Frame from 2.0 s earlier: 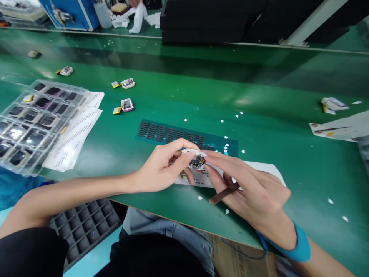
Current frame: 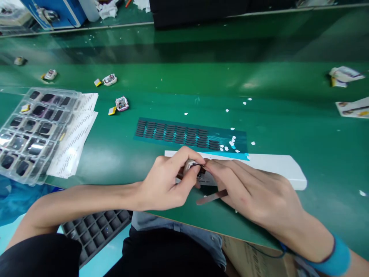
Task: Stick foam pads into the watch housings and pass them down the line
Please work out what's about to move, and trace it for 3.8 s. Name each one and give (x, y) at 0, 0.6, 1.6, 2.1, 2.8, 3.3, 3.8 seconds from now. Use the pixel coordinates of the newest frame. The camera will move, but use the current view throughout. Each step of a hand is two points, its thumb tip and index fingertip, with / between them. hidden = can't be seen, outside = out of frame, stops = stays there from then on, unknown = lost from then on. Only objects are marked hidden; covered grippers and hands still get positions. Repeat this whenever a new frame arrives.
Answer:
white watch housing with yellow battery: (193, 167) (194, 173) (202, 176) (202, 175) (204, 168) (203, 169) (202, 159)
metal tweezers: (213, 197) (238, 180) (258, 139) (258, 138) (258, 156) (256, 154) (267, 142)
left hand: (197, 168)/(203, 165) (200, 175)/(196, 172) (204, 179)/(206, 177) (203, 176)/(206, 175) (212, 187)/(228, 163) (211, 188)/(226, 164) (201, 162)/(216, 153)
right hand: (213, 170)/(200, 164) (204, 169)/(199, 171) (236, 121)/(228, 152) (233, 129)/(232, 149) (233, 150)/(225, 158) (219, 152)/(221, 163) (262, 130)/(242, 138)

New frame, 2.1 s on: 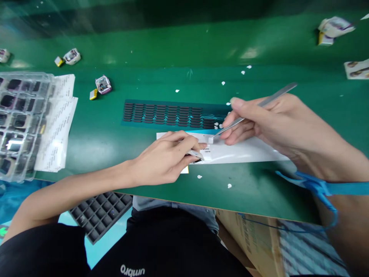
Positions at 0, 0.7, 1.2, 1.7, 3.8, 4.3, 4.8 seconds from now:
white watch housing with yellow battery: (195, 155) (193, 148) (194, 149) (192, 139) (169, 114) (173, 120) (176, 118)
metal tweezers: (255, 109) (254, 128) (251, 127) (265, 111) hidden hidden hidden
left hand: (195, 157)/(200, 155) (203, 167)/(221, 141) (204, 167)/(219, 142) (193, 142)/(208, 131) (193, 117)/(162, 127) (192, 123)/(164, 131) (187, 125)/(173, 114)
right hand: (228, 101)/(226, 126) (226, 125)/(217, 135) (211, 129)/(213, 140) (261, 97)/(237, 110) unknown

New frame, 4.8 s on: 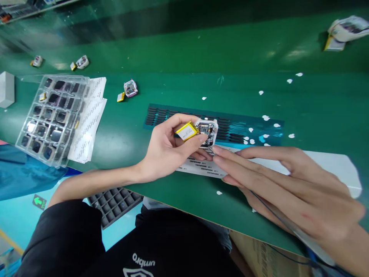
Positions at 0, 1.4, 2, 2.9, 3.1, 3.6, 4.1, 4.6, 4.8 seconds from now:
white watch housing with yellow battery: (206, 132) (128, 53) stops
white watch housing with yellow battery: (348, 29) (307, 36) (236, 149) (219, 152) (221, 160) (227, 167) (220, 155) (220, 157) (219, 158)
metal tweezers: hidden (361, 250) (275, 169) (278, 183) (279, 181) (272, 203) (310, 164) (248, 174) (249, 177)
left hand: (215, 139)/(199, 125) outside/(306, 15) (244, 150)/(258, 140) (244, 150)/(239, 146) (244, 157)/(243, 159) (256, 168)/(244, 164) (238, 154)/(235, 148) (229, 158)/(221, 148) (229, 158)/(222, 149)

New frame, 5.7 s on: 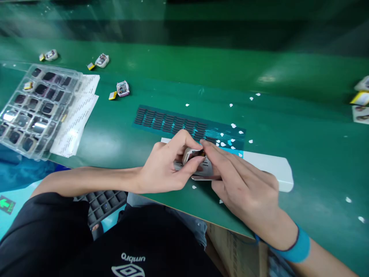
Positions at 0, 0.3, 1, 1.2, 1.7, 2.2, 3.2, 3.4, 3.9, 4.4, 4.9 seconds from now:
white watch housing with yellow battery: (193, 157) (195, 160) (205, 160) (202, 159) (202, 158) (201, 158) (202, 157) (198, 150) (203, 155) (204, 157) (206, 160)
metal tweezers: (208, 178) (236, 177) (318, 168) (286, 140) (245, 136) (248, 134) (262, 127) (292, 122) (262, 134) (253, 134) (249, 136)
left hand: (204, 159)/(195, 152) (206, 158)/(195, 156) (210, 165)/(214, 160) (207, 163)/(207, 159) (204, 162)/(205, 159) (203, 162)/(205, 159) (205, 162)/(205, 158) (208, 153)/(210, 150) (208, 168)/(218, 150) (207, 171)/(220, 152) (206, 172)/(220, 154)
right hand: (221, 164)/(201, 139) (215, 157)/(196, 148) (272, 150)/(230, 158) (261, 123)/(236, 154) (218, 135)/(219, 154) (223, 135)/(221, 155) (236, 127)/(227, 147) (261, 117)/(245, 136) (232, 130)/(223, 151) (232, 132)/(223, 147) (232, 130)/(225, 149)

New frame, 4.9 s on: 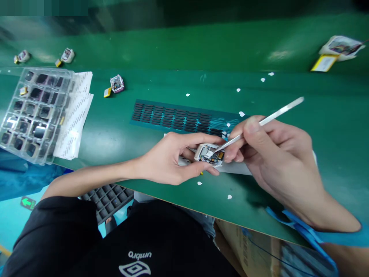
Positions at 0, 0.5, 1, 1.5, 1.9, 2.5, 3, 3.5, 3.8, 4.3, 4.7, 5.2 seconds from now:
white watch housing with yellow battery: (210, 155) (211, 158) (211, 159) (208, 145) (211, 149) (182, 95) (191, 117) (189, 125) (189, 128) (193, 125) (195, 121) (164, 86)
metal tweezers: (259, 125) (263, 125) (304, 122) (275, 109) (267, 123) (318, 160) (257, 192) (240, 188) (235, 190) (259, 190) (260, 186) (256, 180)
left hand: (211, 168)/(226, 147) (211, 171)/(228, 149) (209, 154)/(225, 152) (201, 139)/(209, 137) (203, 140)/(211, 138) (183, 97)/(185, 101) (204, 116)/(183, 119) (206, 125)/(179, 128) (207, 129)/(179, 131) (200, 125)/(198, 113) (205, 128)/(200, 111) (175, 51)/(179, 49)
right hand: (238, 120)/(231, 142) (236, 124)/(228, 140) (280, 109)/(256, 131) (238, 115)/(234, 129) (239, 120)/(235, 138) (250, 134)/(244, 124) (224, 160)/(201, 154) (213, 162)/(194, 153) (210, 165)/(190, 157) (217, 161)/(204, 144) (216, 155)/(204, 144) (222, 153)/(218, 146)

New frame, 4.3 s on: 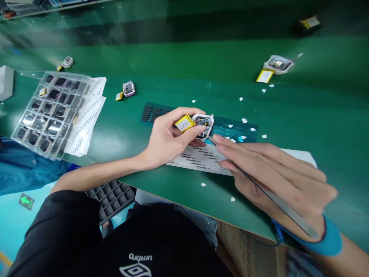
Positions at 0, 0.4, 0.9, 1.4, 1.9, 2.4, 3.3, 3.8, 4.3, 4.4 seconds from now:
white watch housing with yellow battery: (202, 126) (204, 123) (177, 91) (155, 66) stops
white watch housing with yellow battery: (278, 65) (278, 65) (278, 65) (274, 61) (249, 160) (215, 146) (206, 142) (207, 141) (207, 151) (207, 152)
metal tweezers: (262, 187) (263, 184) (260, 180) (265, 178) (251, 168) (246, 164) (232, 162) (236, 167) stops
left hand: (207, 128)/(205, 118) (211, 131)/(206, 116) (183, 62)/(187, 61) (257, 66)/(259, 59) (248, 154)/(222, 144) (220, 145)/(224, 138) (211, 140)/(219, 135) (211, 143)/(219, 139) (216, 154)/(221, 148) (216, 156)/(219, 149)
right hand: (222, 163)/(212, 142) (221, 157)/(212, 143) (227, 155)/(224, 147) (231, 153)/(229, 143) (229, 149)/(228, 145) (223, 146)/(220, 145) (218, 147)/(212, 139) (232, 148)/(217, 144) (237, 148)/(217, 141) (230, 152)/(217, 140)

